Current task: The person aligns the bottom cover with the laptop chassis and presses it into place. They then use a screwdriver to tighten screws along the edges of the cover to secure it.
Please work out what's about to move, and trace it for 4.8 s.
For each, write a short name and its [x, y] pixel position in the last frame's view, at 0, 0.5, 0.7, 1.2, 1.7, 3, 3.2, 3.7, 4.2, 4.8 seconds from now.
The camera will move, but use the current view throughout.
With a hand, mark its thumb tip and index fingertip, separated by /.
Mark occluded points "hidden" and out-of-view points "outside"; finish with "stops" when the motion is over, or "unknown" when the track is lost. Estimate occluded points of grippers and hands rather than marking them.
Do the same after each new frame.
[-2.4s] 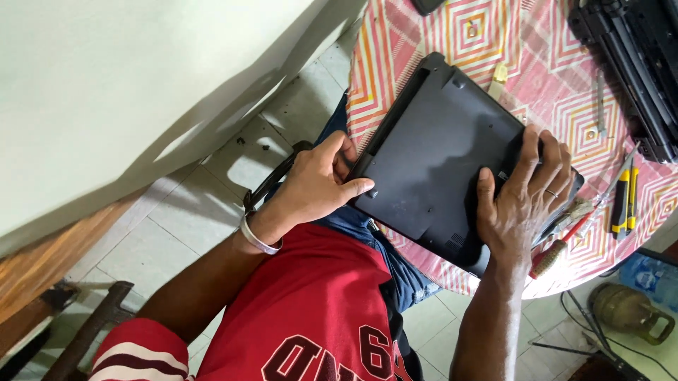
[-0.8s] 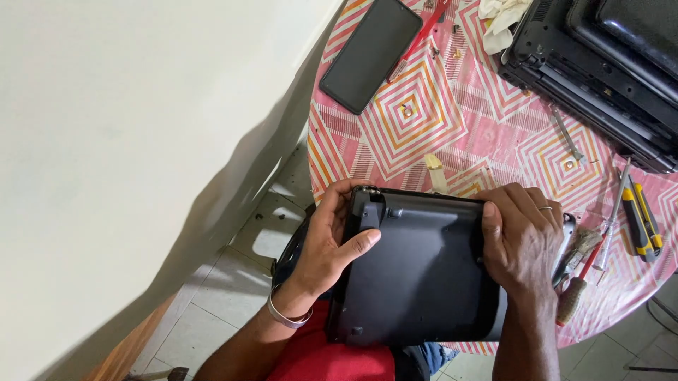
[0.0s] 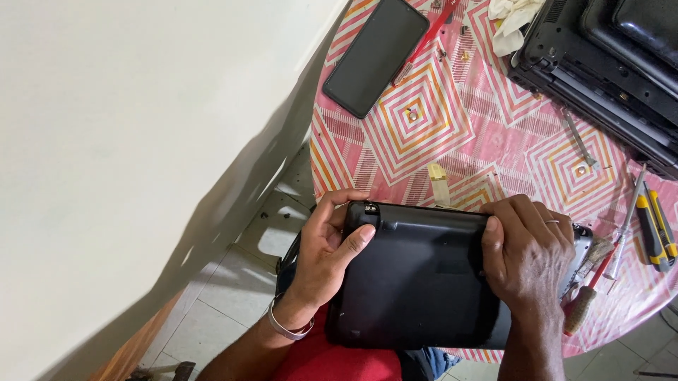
black laptop with bottom cover: [445, 277] [446, 257] [450, 258] [472, 233] [458, 227] stops
left hand: [371, 229]/[366, 202] [386, 209]/[373, 175] [389, 238]/[371, 209] [399, 259]/[358, 234] [394, 247]/[366, 227] [485, 276]/[522, 261] [500, 283]/[537, 271] [490, 276]/[536, 266] [478, 275]/[551, 244] [533, 263]/[569, 242]
right hand: [494, 216]/[484, 215] [502, 195]/[495, 211] [501, 200]/[495, 212] [544, 184]/[528, 194] [528, 173]/[525, 194] [558, 179]/[576, 170] [621, 217]/[613, 209] [645, 337]/[657, 336] [593, 334]/[594, 315] [533, 353]/[571, 352]

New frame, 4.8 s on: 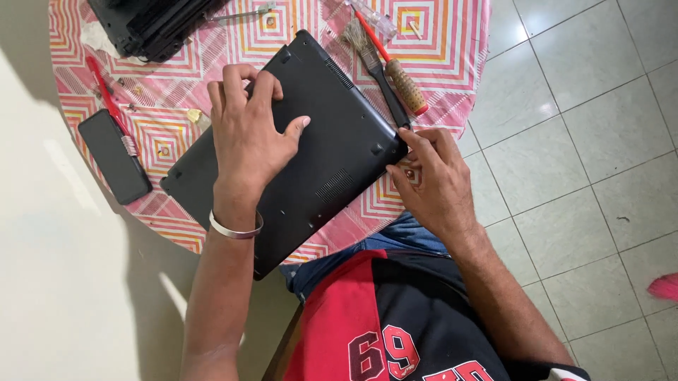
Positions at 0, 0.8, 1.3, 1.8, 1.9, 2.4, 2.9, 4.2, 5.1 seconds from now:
black laptop with bottom cover: [284, 155] [283, 164] [289, 208] [274, 247] [273, 249] [264, 254] [270, 224] [230, 149] [279, 182]
left hand: [299, 123]/[274, 90] [308, 127]/[268, 66] [325, 188]/[277, 124] [328, 219]/[292, 163] [332, 221]/[298, 177] [300, 218]/[315, 200] [353, 198]/[320, 164] [277, 46]/[229, 72] [307, 72]/[278, 109]
right hand: [393, 165]/[403, 132] [387, 179]/[404, 142] [393, 193]/[386, 168] [396, 213]/[391, 192] [397, 214]/[388, 185] [388, 178]/[359, 169] [392, 142]/[366, 142] [358, 194]/[363, 190] [388, 149]/[382, 139]

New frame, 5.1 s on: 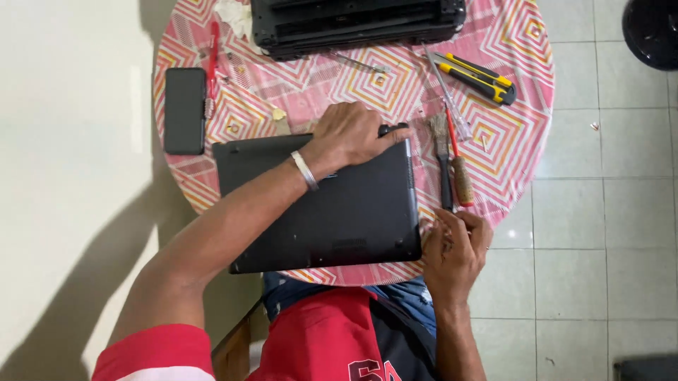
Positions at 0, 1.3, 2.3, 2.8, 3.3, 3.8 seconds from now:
left hand: [410, 134]/[363, 145] [411, 147]/[371, 147] [413, 143]/[377, 132] [407, 139]/[399, 147] [410, 178]/[422, 167] [412, 172]/[416, 162]
right hand: [440, 221]/[439, 210] [489, 145]/[484, 131] [461, 233]/[474, 232] [420, 265]/[428, 260] [426, 262]/[432, 256] [430, 252]/[438, 253]

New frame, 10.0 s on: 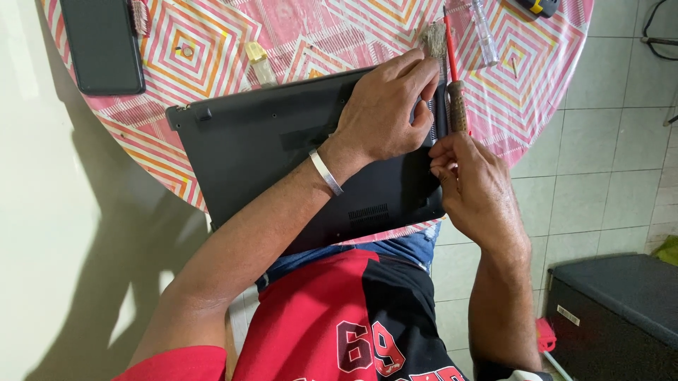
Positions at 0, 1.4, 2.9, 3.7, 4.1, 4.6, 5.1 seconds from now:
red screwdriver with brown wrapped handle: [456, 86] [465, 88] [525, 199] [487, 226] [470, 246] hidden hidden
left hand: [418, 101]/[424, 97] [423, 104]/[426, 102] [433, 154]/[441, 148] [442, 148]/[440, 146] [458, 148]/[460, 153] stops
right hand: [444, 172]/[435, 155] [469, 129]/[488, 104] [551, 221]/[566, 193] [496, 187]/[489, 193] [487, 196]/[474, 206] [401, 247]/[395, 256] [401, 243]/[393, 254]

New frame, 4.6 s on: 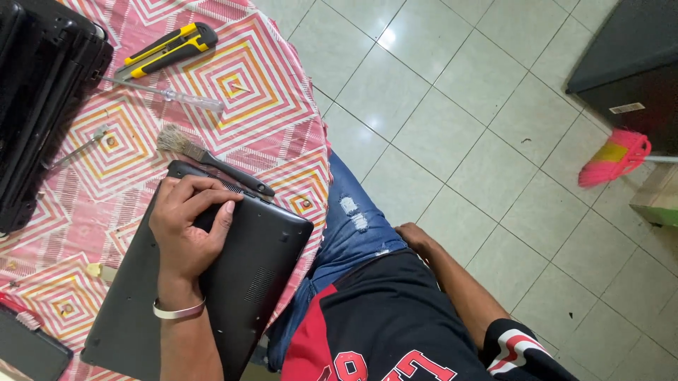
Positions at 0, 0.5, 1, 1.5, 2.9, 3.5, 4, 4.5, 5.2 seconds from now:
red screwdriver with brown wrapped handle: hidden hidden hidden [356, 206] [244, 184] [245, 183] [245, 184] [242, 191] [239, 236]
left hand: [232, 199]/[240, 199] [225, 203]/[233, 205] [222, 205]/[227, 206] [212, 202]/[217, 200] [45, 241]/[41, 229] [12, 287]/[9, 285] [7, 284]/[8, 288] [20, 292]/[16, 298] [176, 269]/[182, 262]
right hand: [391, 228]/[394, 238] [392, 222]/[396, 236] [380, 198]/[381, 207] [352, 154]/[343, 149] [257, 183]/[261, 177] [260, 181]/[258, 173] [259, 181]/[258, 174] [252, 192]/[255, 179] [247, 247]/[249, 210]

